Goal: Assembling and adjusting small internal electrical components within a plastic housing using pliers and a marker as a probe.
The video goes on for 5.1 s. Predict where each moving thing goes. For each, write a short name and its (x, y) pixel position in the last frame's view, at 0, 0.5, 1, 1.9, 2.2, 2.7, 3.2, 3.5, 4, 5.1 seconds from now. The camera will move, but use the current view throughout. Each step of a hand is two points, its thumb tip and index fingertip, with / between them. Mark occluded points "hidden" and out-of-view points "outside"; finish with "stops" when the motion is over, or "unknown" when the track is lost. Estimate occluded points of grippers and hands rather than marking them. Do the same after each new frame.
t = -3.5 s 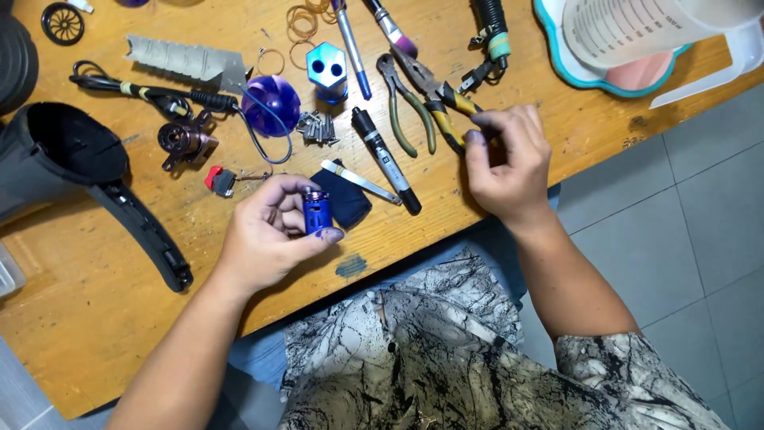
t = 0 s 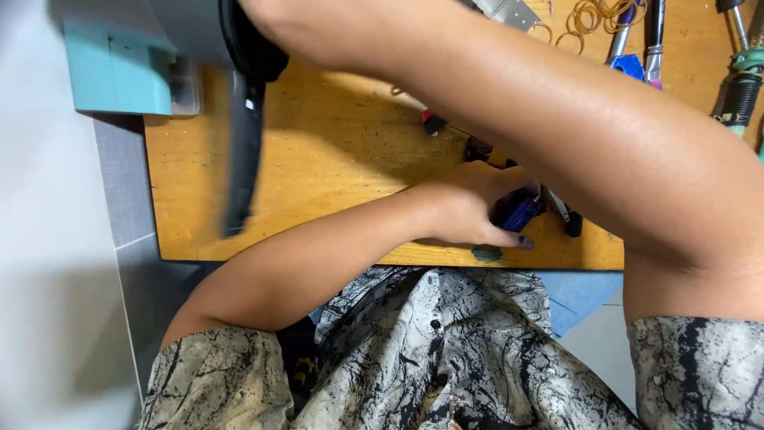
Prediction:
blue cylindrical motor body: (518, 213) (525, 211) (520, 216) (504, 206) (501, 204) (504, 202) (504, 201) (510, 197) (509, 199) (504, 201)
purple motor end cap: hidden hidden (533, 200) (513, 189) (508, 188) (509, 186) (511, 184) (516, 180) (516, 183) (511, 185)
gray precision screwdriver: hidden hidden (499, 6) hidden hidden (585, 126) (578, 113) (583, 106) (582, 108) (617, 91)
black plastic housing with handle: (197, 30) (220, 85) stops
pile of small screws: (541, 120) (541, 120) (541, 120) (541, 120) (541, 120) (541, 120) (541, 120) (550, 110) (551, 114) (583, 103)
left hand: (542, 244)/(529, 200) (533, 246)/(551, 186) (529, 251)/(532, 202) (514, 241)/(517, 184) (512, 239)/(511, 189) (516, 235)/(513, 190) (518, 233)/(512, 184) (518, 231)/(523, 179) (517, 233)/(521, 182) (512, 237)/(517, 186)

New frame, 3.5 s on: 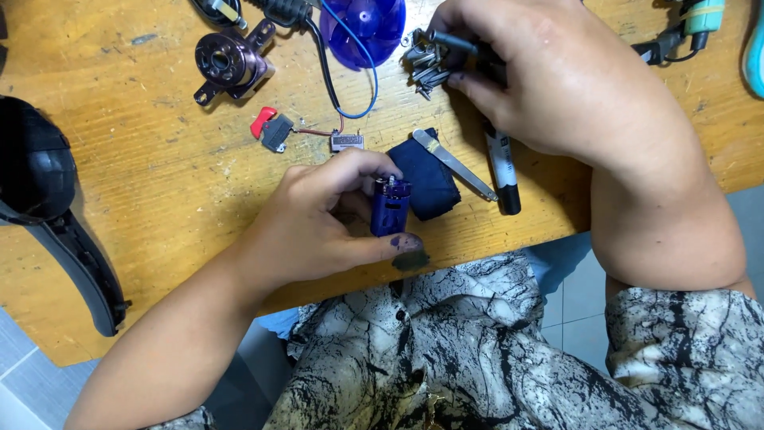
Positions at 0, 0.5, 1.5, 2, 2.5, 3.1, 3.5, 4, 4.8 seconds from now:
blue cylindrical motor body: (389, 210) (390, 213) (388, 214) (389, 214) (391, 216) (382, 195) (381, 186) (381, 192) (407, 263)
purple motor end cap: (392, 186) (393, 189) (391, 190) (393, 192) (394, 193) (383, 168) (380, 160) (381, 166) (416, 238)
gray precision screwdriver: (466, 47) (467, 47) (501, 13) (502, 24) (503, 35) (461, 78) (481, 70) (487, 50) (445, 169)
pile of small screws: (425, 64) (428, 70) (452, 50) (449, 65) (462, 64) (421, 67) (426, 80) (417, 92) (417, 92)
left hand: (409, 253)/(401, 181) (409, 254)/(400, 185) (408, 257)/(400, 190) (409, 257)/(401, 189) (408, 258)/(402, 185) (404, 233)/(391, 165) (407, 222)/(385, 157) (406, 226)/(388, 160) (414, 312)/(425, 229)
right hand: (463, 76)/(449, 37) (451, 70)/(441, 35) (471, 71)/(479, 2) unknown

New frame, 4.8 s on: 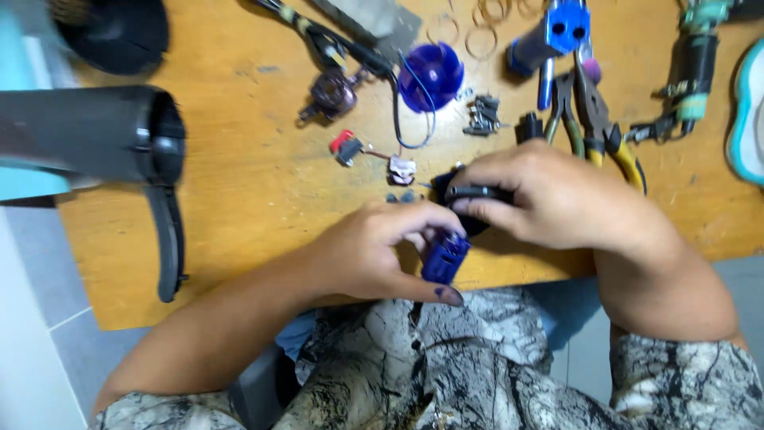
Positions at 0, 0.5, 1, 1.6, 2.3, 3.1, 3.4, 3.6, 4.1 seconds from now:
blue cylindrical motor body: (444, 260) (440, 249) (414, 220) (422, 232) (404, 208) (411, 208) (415, 203) (406, 185) (404, 176)
purple motor end cap: (454, 240) (448, 231) (421, 195) (429, 209) (410, 183) (419, 186) (422, 182) (405, 162) (398, 156)
gray precision screwdriver: (480, 192) (508, 164) (479, 174) (468, 185) (486, 144) (470, 165) (468, 167) (489, 172) (565, 188)
left hand: (447, 300)/(460, 236) (445, 284)/(452, 212) (424, 256)/(430, 182) (432, 269)/(437, 193) (410, 243)/(414, 174) (418, 243)/(423, 180) (424, 235)/(425, 176) (431, 216)/(408, 157) (432, 206)/(402, 154)
right hand: (464, 217)/(449, 202) (462, 199)/(465, 190) (438, 195)/(436, 186) (432, 204)/(439, 209) (479, 158)/(472, 132) (467, 168)/(438, 166) (470, 177)/(436, 166) (505, 145)/(474, 117) (496, 189)/(483, 167)

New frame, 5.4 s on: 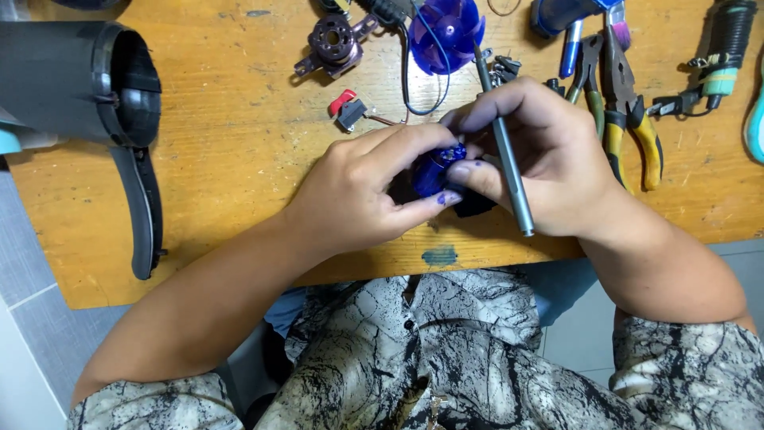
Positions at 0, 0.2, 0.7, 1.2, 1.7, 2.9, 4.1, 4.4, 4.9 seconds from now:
blue cylindrical motor body: (432, 173) (436, 161) (470, 187) (474, 185) (472, 178) (469, 188) (432, 137) stops
purple motor end cap: (449, 155) (477, 118) (515, 113) (531, 147) (531, 147) (531, 147) (497, 101) (478, 126) (480, 124)
gray precision screwdriver: (504, 146) (543, 128) (539, 138) (551, 172) (504, 207) (524, 230) (573, 118) (549, 134) (548, 130)
left hand: (454, 197)/(453, 140) (448, 196)/(439, 100) (454, 203)/(482, 162) (465, 199)/(486, 166) (455, 191)/(473, 161) (452, 198)/(473, 164) (449, 160)/(435, 105) (435, 145)/(434, 104) (441, 143)/(435, 102)
right hand: (460, 174)/(473, 120) (485, 143)/(515, 96) (536, 133)/(523, 99) (536, 162)/(543, 154) (463, 199)/(503, 185) (478, 209)/(508, 217) (513, 130)/(550, 88) (499, 147)/(527, 111) (503, 142)/(527, 111)

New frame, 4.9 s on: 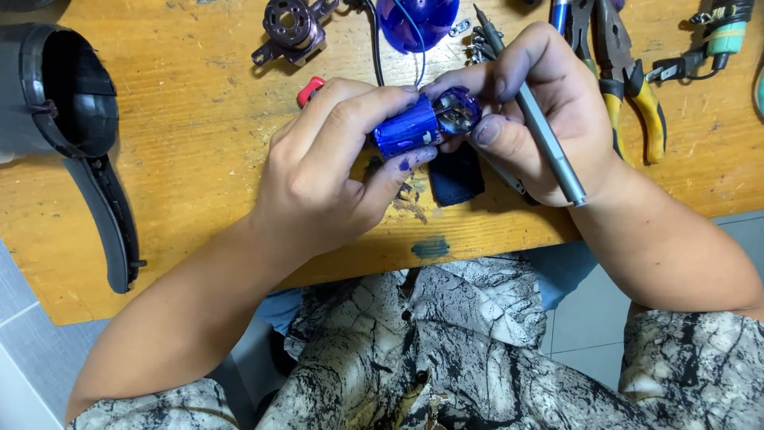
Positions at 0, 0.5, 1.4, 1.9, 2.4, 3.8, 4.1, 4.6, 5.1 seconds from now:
left hand: (415, 134)/(402, 90) (412, 138)/(407, 97) (398, 134)/(412, 100) (400, 129)/(417, 102) (389, 130)/(421, 109) (417, 138)/(406, 98) (424, 148)/(396, 102) (429, 160)/(399, 115) (428, 159)/(395, 111)
right hand: (483, 129)/(509, 92) (483, 132)/(508, 93) (484, 116)/(501, 87) (483, 114)/(494, 83) (480, 108)/(488, 83) (467, 122)/(496, 93) (467, 126)/(503, 92) (467, 134)/(520, 105) (468, 130)/(506, 90)

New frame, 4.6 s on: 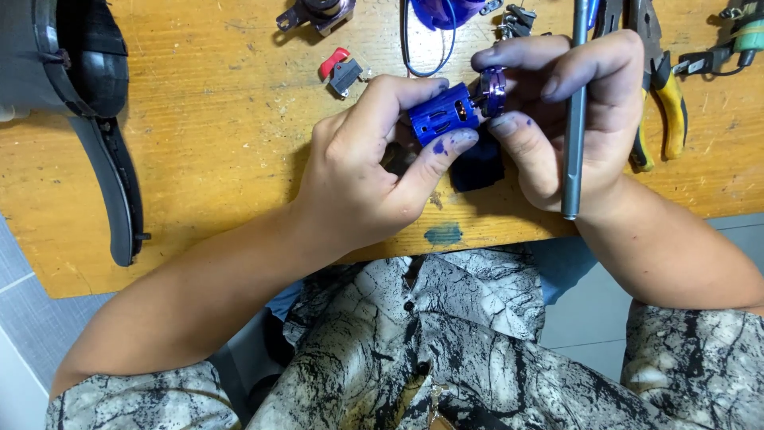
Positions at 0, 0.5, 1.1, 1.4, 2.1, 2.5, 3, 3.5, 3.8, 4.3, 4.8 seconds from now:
blue cylindrical motor body: (443, 115) (441, 115) (442, 110) (443, 105) (449, 106) (454, 122) (458, 135) (456, 132) (455, 131) (457, 125) (457, 124)
purple motor end cap: (492, 91) (488, 89) (486, 88) (486, 89) (490, 94) (489, 102) (490, 113) (480, 104) (482, 98) (484, 93) (487, 90)
gray precision screwdriver: (577, 107) (572, 103) (568, 99) (568, 99) (561, 104) (551, 119) (537, 127) (517, 136) stops
left hand: (463, 141)/(435, 93) (462, 141)/(432, 89) (455, 134)/(429, 82) (437, 126)/(435, 78) (432, 121)/(448, 74) (454, 127)/(448, 93) (473, 145)/(459, 110) (474, 142)/(453, 113) (475, 141)/(450, 114) (474, 137)/(447, 109) (474, 138)/(449, 106)
right hand: (503, 116)/(562, 88) (505, 112)/(547, 72) (505, 108)/(542, 74) (503, 106)/(544, 74) (516, 103)/(504, 58) (490, 126)/(489, 77) (486, 129)/(482, 94) (491, 110)/(475, 83) (494, 105)/(479, 75) (494, 103)/(481, 72) (496, 98)/(488, 66)

